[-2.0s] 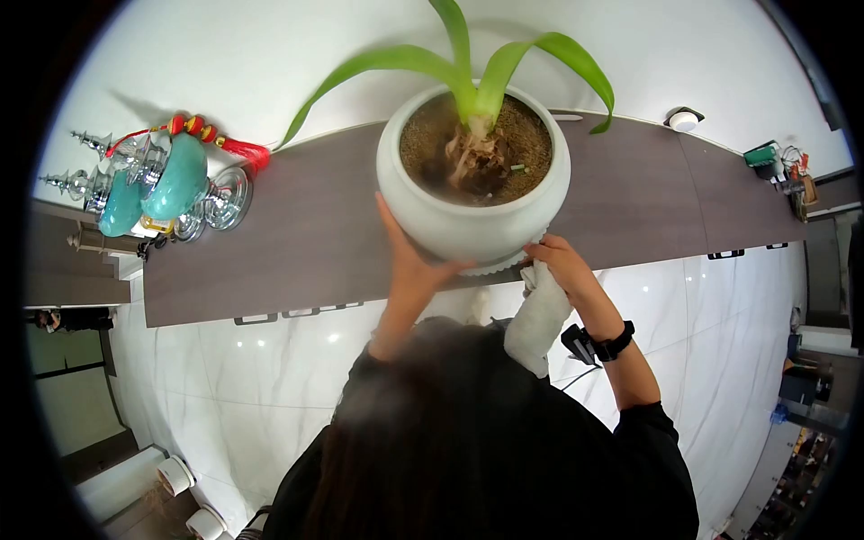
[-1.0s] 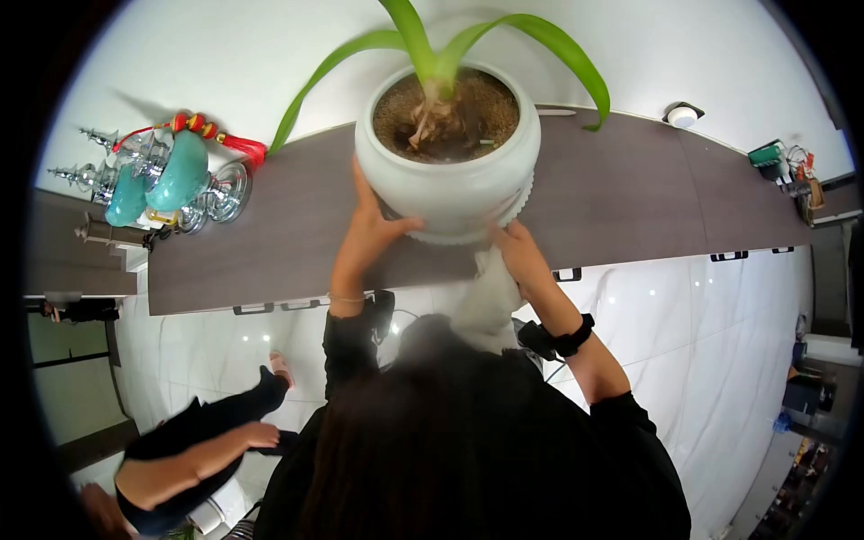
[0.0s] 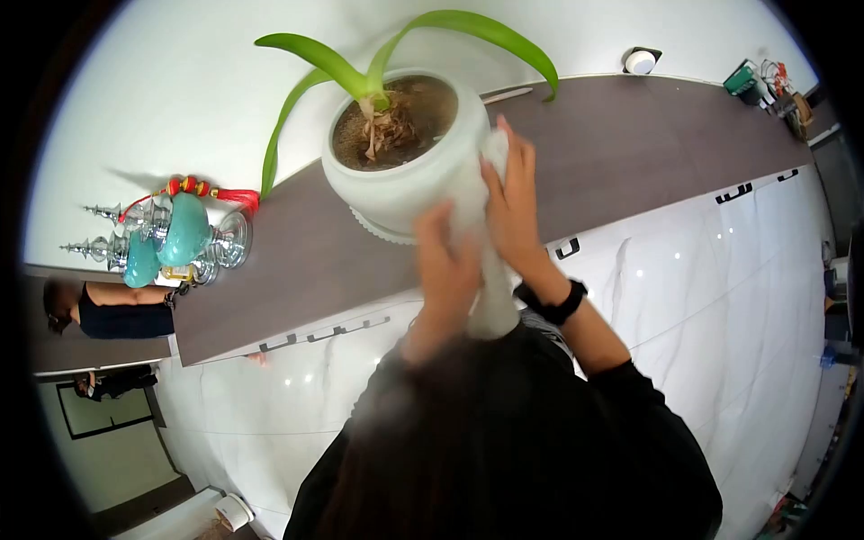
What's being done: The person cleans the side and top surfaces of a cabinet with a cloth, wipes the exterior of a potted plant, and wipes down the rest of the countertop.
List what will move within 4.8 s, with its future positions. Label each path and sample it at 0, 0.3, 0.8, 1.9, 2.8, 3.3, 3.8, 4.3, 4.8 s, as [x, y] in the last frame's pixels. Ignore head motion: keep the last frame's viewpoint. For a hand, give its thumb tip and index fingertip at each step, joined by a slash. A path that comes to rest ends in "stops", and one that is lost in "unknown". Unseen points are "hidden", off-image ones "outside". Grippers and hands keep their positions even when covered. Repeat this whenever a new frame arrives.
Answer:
white cleaning cloth: [483, 229] [514, 155] [502, 141] [409, 231] [368, 210] [434, 238] [526, 228] [631, 190] [552, 204]
left hand: [470, 228]/[447, 200] [519, 162]/[507, 125] [505, 169]/[508, 148] [381, 266]/[388, 254] [357, 235]/[331, 210] [414, 247]/[405, 242] [498, 247]/[495, 246] [605, 216]/[597, 213] [518, 258]/[519, 219]
right hand: [485, 161]/[502, 123] [465, 73]/[466, 63] [471, 77]/[481, 62] [417, 213]/[419, 187] [402, 170]/[418, 154] [471, 168]/[489, 155] [531, 191]/[548, 164] [643, 182]/[661, 156] [523, 191]/[526, 159]

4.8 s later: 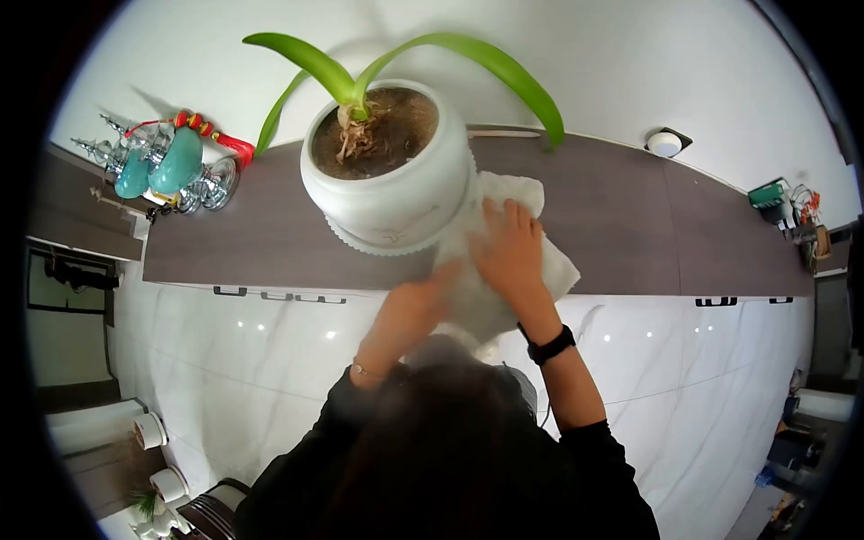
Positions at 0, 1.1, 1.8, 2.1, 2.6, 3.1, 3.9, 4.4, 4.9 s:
white cleaning cloth: [499, 259] [684, 275] [624, 195] [623, 190] [651, 230] [726, 280] [718, 216] [738, 238] [749, 318]
left hand: [444, 300]/[457, 264] [684, 296]/[688, 259] [623, 188]/[610, 154] [622, 178]/[608, 146] [662, 227]/[650, 199] [717, 289]/[717, 261] [733, 204]/[727, 182] [742, 237]/[741, 218] [753, 317]/[756, 301]
right hand: [478, 236]/[493, 207] [686, 259]/[691, 256] [627, 166]/[633, 156] [628, 163]/[635, 154] [659, 204]/[662, 201] [732, 283]/[735, 273] [732, 196]/[737, 192] [744, 218]/[744, 213] [759, 303]/[759, 299]

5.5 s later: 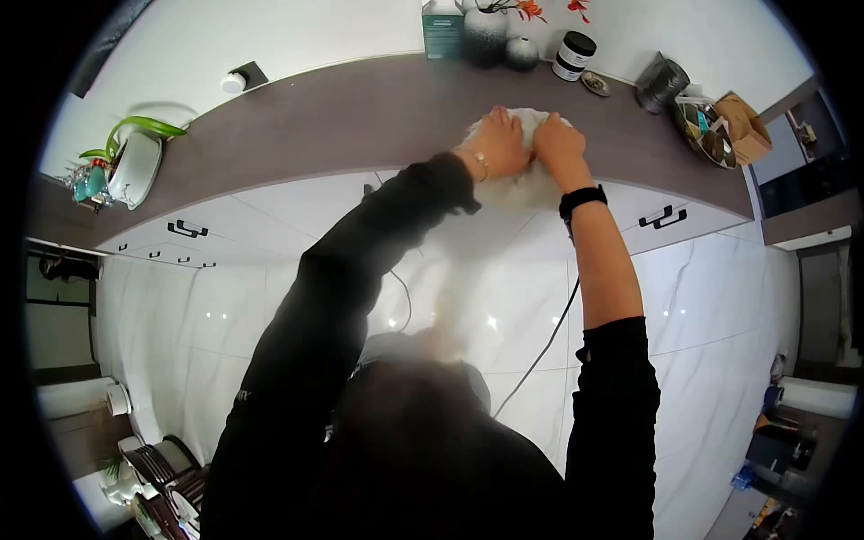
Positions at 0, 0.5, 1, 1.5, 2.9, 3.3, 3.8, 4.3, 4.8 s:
white cleaning cloth: [524, 148] [601, 170] [571, 89] [602, 161] [747, 213] [750, 206] [755, 223] [753, 200] [726, 217]
left hand: [528, 153]/[512, 117] [600, 160]/[596, 134] [566, 107]/[559, 66] [603, 183]/[595, 150] [746, 220]/[745, 196] [757, 207]/[754, 187] [755, 226]/[757, 207] [758, 196]/[755, 182] [733, 228]/[734, 226]
right hand: [543, 128]/[553, 124] [618, 149]/[627, 147] [576, 111]/[578, 94] [603, 151]/[602, 145] [756, 199]/[756, 200] [756, 192]/[751, 195] [758, 211]/[757, 211] [754, 183]/[745, 183] [725, 218]/[721, 213]

